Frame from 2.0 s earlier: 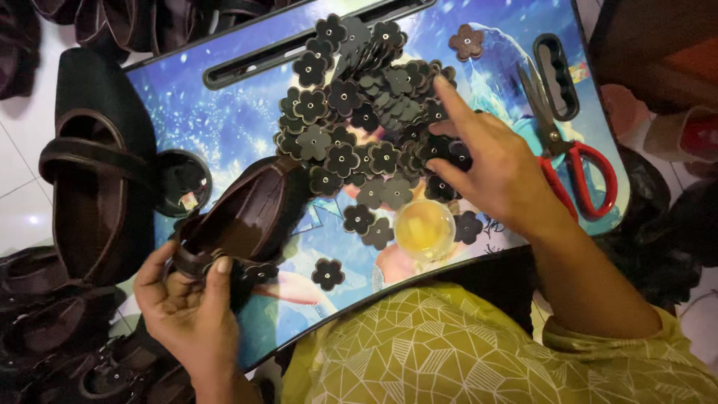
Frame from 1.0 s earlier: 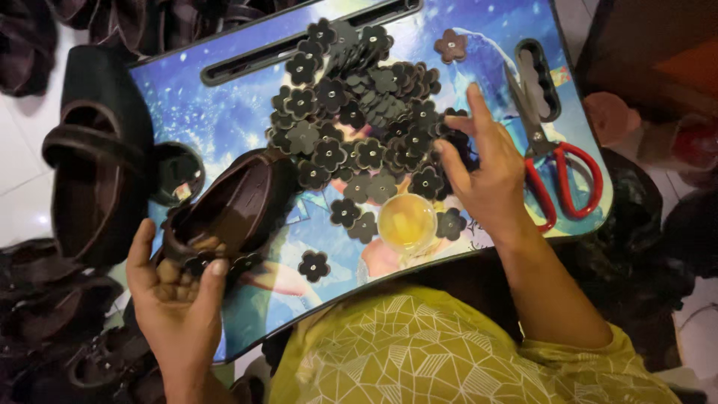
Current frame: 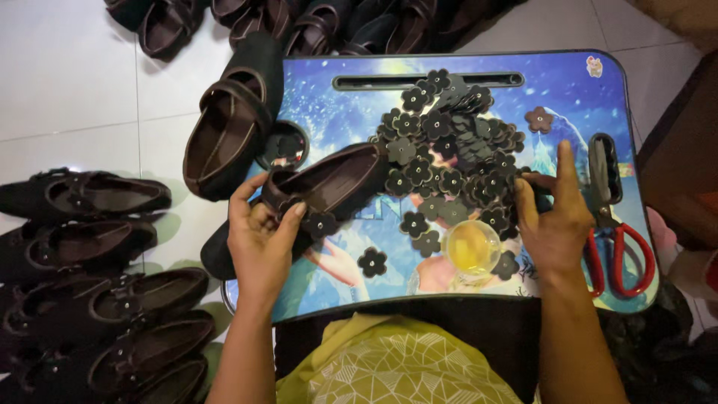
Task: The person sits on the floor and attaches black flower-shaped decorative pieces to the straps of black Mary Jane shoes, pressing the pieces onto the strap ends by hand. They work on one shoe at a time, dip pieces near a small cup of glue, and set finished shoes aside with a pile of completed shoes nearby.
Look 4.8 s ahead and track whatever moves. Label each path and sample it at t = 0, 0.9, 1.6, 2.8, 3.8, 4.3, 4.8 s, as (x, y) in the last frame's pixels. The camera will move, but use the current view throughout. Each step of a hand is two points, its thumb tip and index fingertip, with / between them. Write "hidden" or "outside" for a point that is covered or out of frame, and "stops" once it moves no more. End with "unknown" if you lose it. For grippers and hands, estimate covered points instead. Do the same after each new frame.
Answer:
black flower-shaped piece: hidden hidden hidden (526, 188) (472, 246) (389, 255) (402, 249)
left hand: (299, 207)/(264, 174) (274, 196)/(248, 155) (306, 206)/(274, 156) (271, 269)/(257, 244) (456, 266)/(454, 230) (404, 260)/(407, 244) (402, 256)/(395, 228)
right hand: (520, 181)/(568, 144) (528, 175)/(568, 141) (539, 191)/(577, 158) (499, 192)/(543, 120) (497, 250)/(571, 175) (449, 284)/(467, 249) (457, 306)/(481, 267)

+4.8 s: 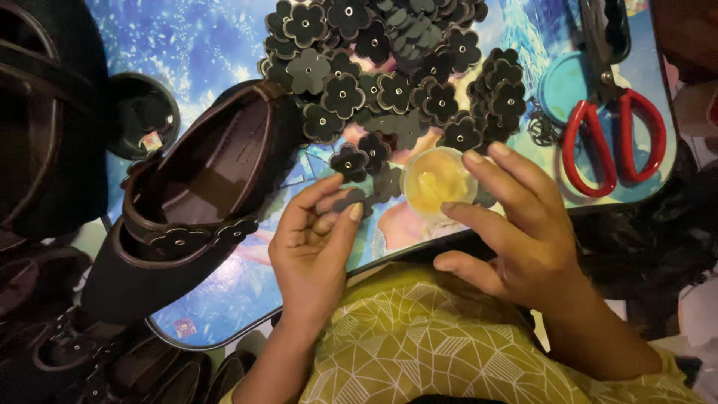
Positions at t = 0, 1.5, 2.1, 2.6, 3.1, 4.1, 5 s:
black Mary Jane shoe with flowers: (193, 204) (193, 204) (193, 204) (193, 204) (193, 204) (226, 241) (238, 237)
black flower-shaped piece: (352, 203) (404, 234) (390, 242) (397, 284) (381, 259) (270, 269) (276, 263)
left hand: (354, 213)/(336, 178) (382, 254)/(348, 172) (365, 257)/(330, 174) (363, 293)/(309, 183) (246, 277)/(239, 230) (218, 285)/(140, 232) (262, 278)/(170, 227)
right hand: (433, 261)/(453, 206) (431, 257)/(404, 247) (457, 240)/(432, 229) (414, 259)/(433, 202) (407, 245)/(415, 141) (314, 255)/(279, 162) (314, 254)/(286, 170)

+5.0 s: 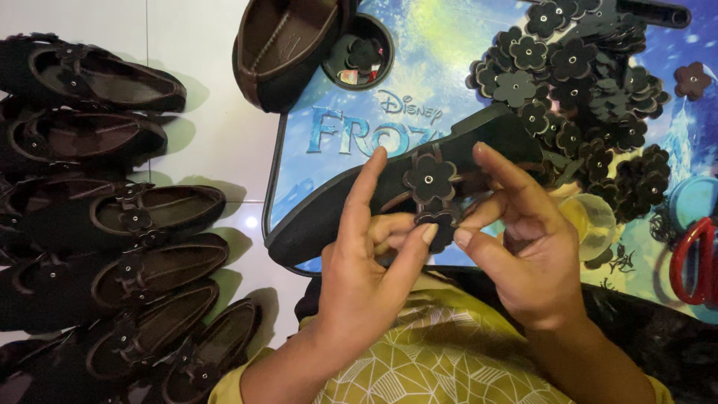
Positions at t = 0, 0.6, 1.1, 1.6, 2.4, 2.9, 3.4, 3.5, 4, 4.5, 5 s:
black Mary Jane shoe with flowers: (402, 191) (399, 189) (400, 188) (401, 190) (394, 216) (367, 220) (361, 214) (360, 214) (363, 207) (368, 216) (421, 257)
black flower-shaped piece: (438, 228) (430, 225) (433, 224) (433, 235) (427, 174) (371, 191) (361, 187) (363, 185) (372, 176) (381, 187) hidden
left hand: (427, 234)/(370, 152) (424, 233)/(375, 161) (423, 229)/(371, 147) (425, 226)/(384, 158) (381, 210)/(363, 125) (370, 248)/(335, 141) (370, 252)/(340, 138) (370, 249)/(340, 135) (367, 234)/(347, 132) (383, 234)/(355, 112) (496, 211)/(467, 84)
right hand: (464, 237)/(483, 154) (437, 247)/(470, 150) (431, 251)/(471, 148) (459, 236)/(554, 133) (486, 200)/(645, 98) (403, 230)/(462, 163) (383, 215)/(415, 139) (385, 215)/(398, 144) (411, 219)/(476, 133) (429, 289)/(496, 200) (443, 346)/(544, 243)

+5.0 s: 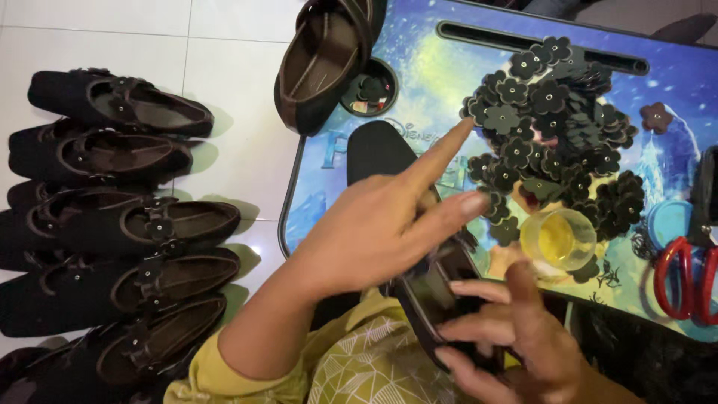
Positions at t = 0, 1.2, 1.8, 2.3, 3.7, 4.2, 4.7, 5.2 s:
black Mary Jane shoe with flowers: (424, 252) (379, 224) (384, 221) (388, 207) (126, 170) (119, 160) hidden hidden
plain black Mary Jane shoe: (331, 50) (331, 50) (331, 50) (331, 50) (331, 50) (331, 50) (391, 64) (423, 112)
black flower-shaped piece: hidden hidden (417, 197) (446, 205) hidden hidden hidden hidden
left hand: (483, 203)/(461, 110) (371, 206)/(354, 162) (353, 258)/(295, 207) (352, 286)/(312, 237) (23, 120)/(14, 120) (178, 60)/(172, 52) (358, 143)/(350, 126) (417, 196)/(417, 144)
right hand: (444, 341)/(529, 241) (404, 206)/(439, 170) (424, 260)/(499, 179) (450, 248)/(527, 180) (462, 247)/(535, 185) (458, 279)/(526, 209) (581, 321)/(624, 265) (654, 308)/(614, 257)

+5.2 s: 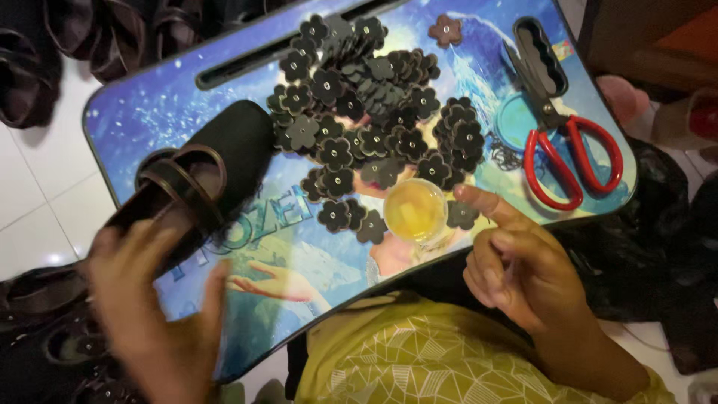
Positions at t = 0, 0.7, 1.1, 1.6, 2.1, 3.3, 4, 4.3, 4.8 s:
left hand: (234, 268)/(176, 238) (416, 250)/(390, 178) (426, 244)/(392, 172) (415, 253)/(401, 186) (415, 252)/(399, 187) (418, 250)/(396, 187) stops
right hand: (504, 235)/(459, 196) (471, 271)/(457, 253) (489, 231)/(476, 213) (467, 211)/(455, 200) (464, 219)/(447, 186) (476, 257)/(450, 197) (464, 275)/(453, 212) (464, 271)/(454, 215) (456, 261)/(449, 213)

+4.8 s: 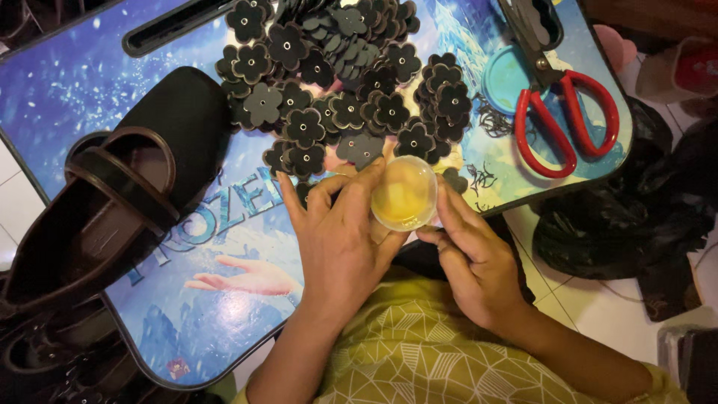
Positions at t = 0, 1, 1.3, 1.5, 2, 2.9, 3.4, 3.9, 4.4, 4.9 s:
right hand: (446, 239)/(438, 189) (475, 211)/(453, 198) (462, 191)/(447, 183) (465, 190)/(446, 177) (476, 193)/(447, 178) (446, 159)/(427, 158) (450, 166)/(416, 156) (469, 179)/(430, 156) (467, 189)/(437, 166) (480, 173)/(453, 147)

